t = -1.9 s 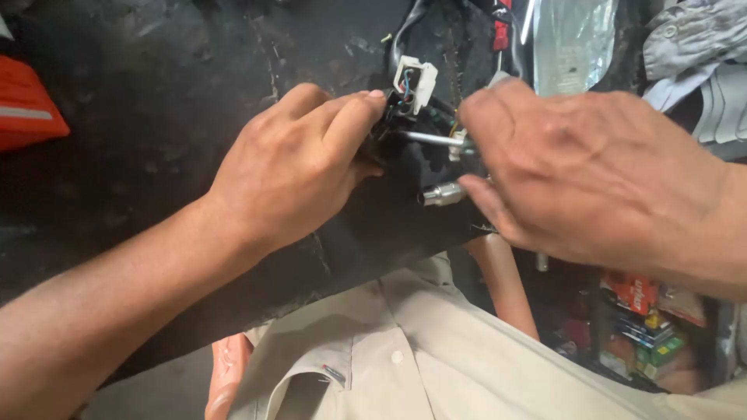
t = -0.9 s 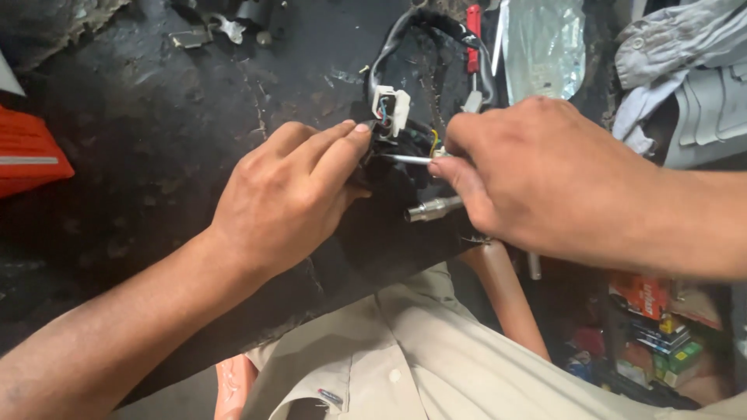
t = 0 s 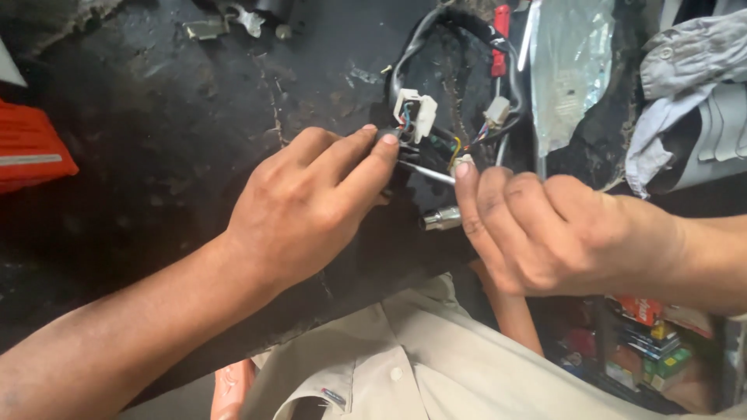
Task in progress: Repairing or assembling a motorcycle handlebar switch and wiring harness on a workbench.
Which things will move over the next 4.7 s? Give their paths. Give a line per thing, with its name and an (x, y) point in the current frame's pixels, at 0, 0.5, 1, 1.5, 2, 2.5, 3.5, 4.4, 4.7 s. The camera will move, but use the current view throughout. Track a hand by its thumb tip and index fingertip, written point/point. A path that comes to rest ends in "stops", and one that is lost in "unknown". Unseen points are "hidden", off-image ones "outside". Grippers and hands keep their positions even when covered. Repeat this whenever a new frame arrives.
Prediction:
green-handled screwdriver: (449, 180) (454, 179) (470, 178) (473, 188) (475, 186) (456, 178) (456, 183) (461, 182) (446, 170)
left hand: (364, 187)/(384, 139) (371, 192)/(391, 144) (372, 190)/(391, 141) (378, 191)/(400, 145) (384, 188)/(407, 145) (371, 188)/(394, 143) (367, 189)/(388, 144) (383, 194)/(399, 150) (376, 182)/(389, 141)
right hand: (500, 197)/(476, 155) (501, 200)/(475, 165) (479, 208)/(490, 162) (481, 200)/(490, 183) (484, 213)/(491, 186) (484, 198)/(482, 172) (473, 209)/(460, 170) (471, 201)/(467, 168) (495, 198)/(467, 160)

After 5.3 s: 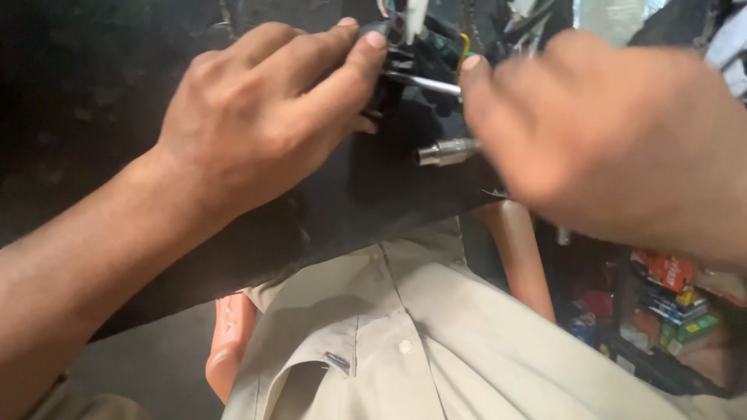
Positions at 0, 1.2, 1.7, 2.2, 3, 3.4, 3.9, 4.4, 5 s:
green-handled screwdriver: (455, 90) (457, 84) (460, 73) (485, 82) (466, 84) (456, 85) outside outside outside
black handlebar switch housing with wired white insert: (390, 70) (395, 68) (385, 39) (399, 53) (388, 55) (392, 56) outside outside outside
left hand: (352, 87)/(372, 38) (362, 113)/(371, 48) (353, 84)/(386, 28) (366, 94)/(384, 26) (363, 101)/(372, 34) (362, 103)/(380, 29) (321, 58)/outside (313, 37)/outside (319, 53)/outside
right hand: (517, 123)/(485, 65) (519, 129)/(480, 74) (490, 109)/(484, 66) (513, 139)/(463, 77) (508, 107)/(462, 55) (461, 101)/(446, 74) (438, 2)/outside outside (374, 18)/outside

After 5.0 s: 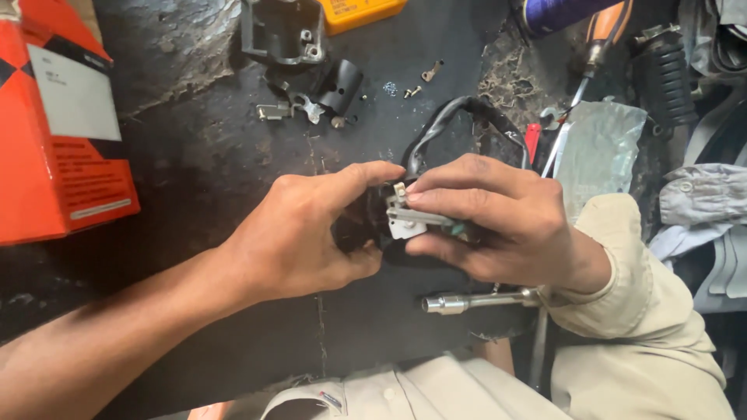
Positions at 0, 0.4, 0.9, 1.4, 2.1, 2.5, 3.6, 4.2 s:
green-handled screwdriver: (451, 225) (455, 241) (447, 204) (475, 197) (444, 198) (457, 167) (432, 171) (432, 167)
black handlebar switch housing with wired white insert: (391, 212) (395, 209) (392, 207) (398, 212) (395, 198) (399, 199) (390, 211) (392, 208)
left hand: (372, 248)/(397, 170) (377, 249)/(386, 172) (377, 246)/(374, 179) (380, 244)/(374, 184) (392, 221)/(374, 186) (390, 207)/(382, 174) (384, 221)/(392, 185) (383, 219)/(392, 179)
right hand: (411, 243)/(416, 197) (422, 239)/(428, 220) (420, 210)/(430, 194) (433, 212)/(451, 208) (416, 201)/(433, 187) (415, 201)/(428, 171) (405, 215)/(408, 186) (399, 205)/(404, 183)

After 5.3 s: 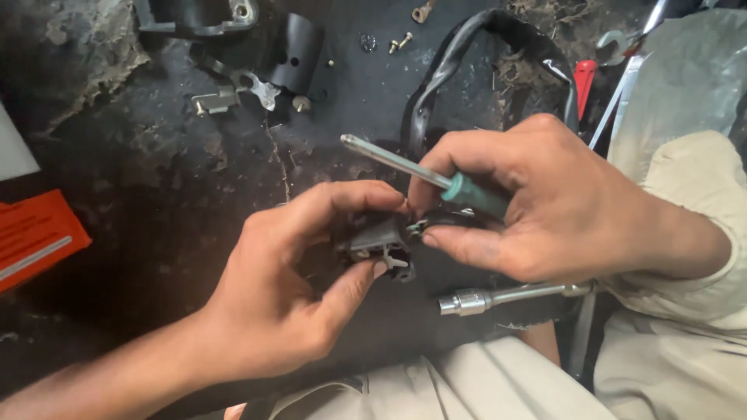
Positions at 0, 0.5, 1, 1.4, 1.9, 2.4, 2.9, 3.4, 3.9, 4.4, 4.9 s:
green-handled screwdriver: (453, 186) (459, 205) (465, 227) (470, 238) (453, 214) (437, 248) (413, 257) (416, 254) (391, 197) (515, 263) (405, 251)
black handlebar switch housing with wired white insert: (378, 241) (364, 240) (359, 244) (346, 242) (345, 242) (357, 238) (356, 239) (348, 241) (357, 237) (334, 245) (336, 243)
left hand: (371, 269)/(390, 203) (349, 279)/(386, 189) (367, 280)/(365, 203) (372, 277)/(352, 182) (368, 273)/(349, 176) (381, 265)/(366, 210) (356, 257)/(349, 201) (364, 258)/(352, 205) (351, 245)/(361, 196) (338, 238)/(348, 195) (334, 261)/(334, 203)
right hand: (439, 242)/(425, 205) (420, 240)/(436, 224) (403, 243)/(446, 243) (406, 246)/(438, 231) (433, 261)/(426, 199) (426, 253)/(413, 232) (383, 258)/(386, 242) (397, 254)/(401, 235) (383, 226)/(415, 217) (443, 262)/(498, 232) (385, 265)/(393, 240)

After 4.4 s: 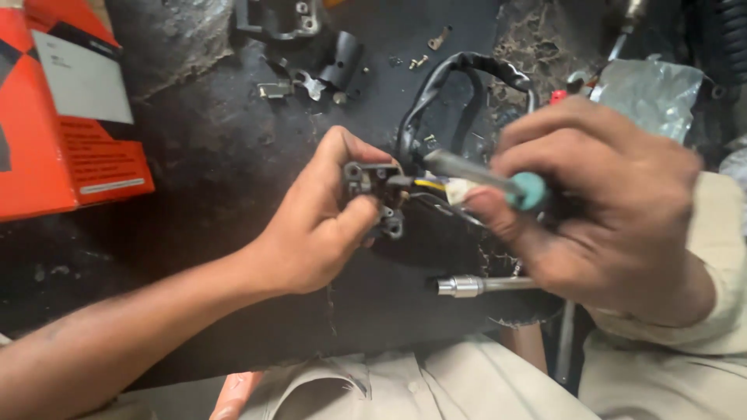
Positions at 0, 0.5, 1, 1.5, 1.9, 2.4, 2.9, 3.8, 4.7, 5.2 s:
green-handled screwdriver: (518, 188) (428, 208) (502, 53) (435, 133) (422, 109) (478, 139) (390, 261) (393, 254) (395, 274) (372, 267)
black handlebar switch housing with wired white insert: (373, 194) (370, 203) (381, 219) (378, 214) (380, 213) (384, 216) (372, 212) (371, 220) (376, 209) (375, 213)
left hand: (371, 202)/(382, 168) (365, 222)/(371, 172) (373, 224)/(386, 198) (370, 222)/(377, 194) (371, 223)/(381, 183) (373, 230)/(383, 187) (374, 234)/(375, 193) (370, 234)/(374, 197) (390, 233)/(377, 193) (385, 235)/(374, 193)
right hand: (464, 192)/(506, 165) (410, 221)/(419, 198) (494, 47)/(499, 28) (453, 136)/(438, 119) (429, 118)/(429, 99) (467, 155)/(463, 136) (429, 266)/(399, 247) (419, 263)/(405, 242) (429, 259)/(412, 241) (400, 253)/(381, 236)

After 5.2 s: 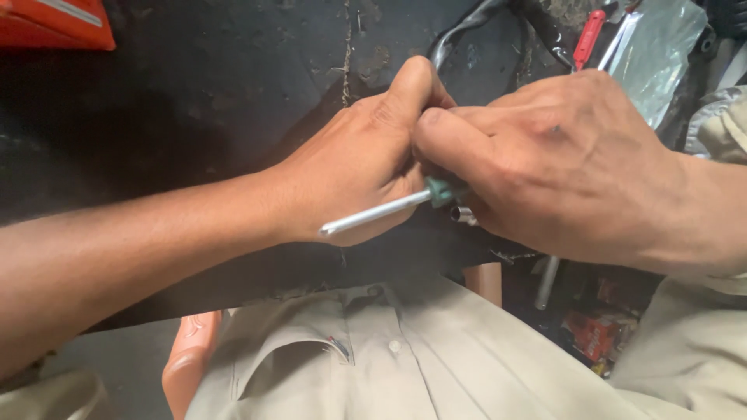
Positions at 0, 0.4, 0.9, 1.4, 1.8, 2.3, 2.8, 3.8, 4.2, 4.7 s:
green-handled screwdriver: (430, 194) (473, 153) (554, 209) (539, 200) (532, 200) (512, 200) (513, 192) stops
black handlebar switch housing with wired white insert: (431, 132) (429, 136) (441, 142) (442, 146) (442, 147) (440, 146) (437, 155) (443, 159) stops
left hand: (441, 160)/(436, 106) (434, 156)/(430, 104) (428, 161)/(442, 103) (427, 164)/(441, 106) (426, 168)/(445, 103) (426, 170)/(447, 103) (440, 191)/(453, 103) (442, 188)/(452, 108) (443, 186)/(454, 108) (444, 180)/(462, 108)
right hand: (461, 181)/(455, 155) (488, 170)/(491, 133) (658, 275)/(600, 206) (605, 261)/(576, 210) (580, 246)/(558, 198) (558, 252)/(555, 202) (567, 228)/(567, 175) (561, 231)/(547, 191) (556, 222)/(553, 195) (554, 222)/(542, 186)

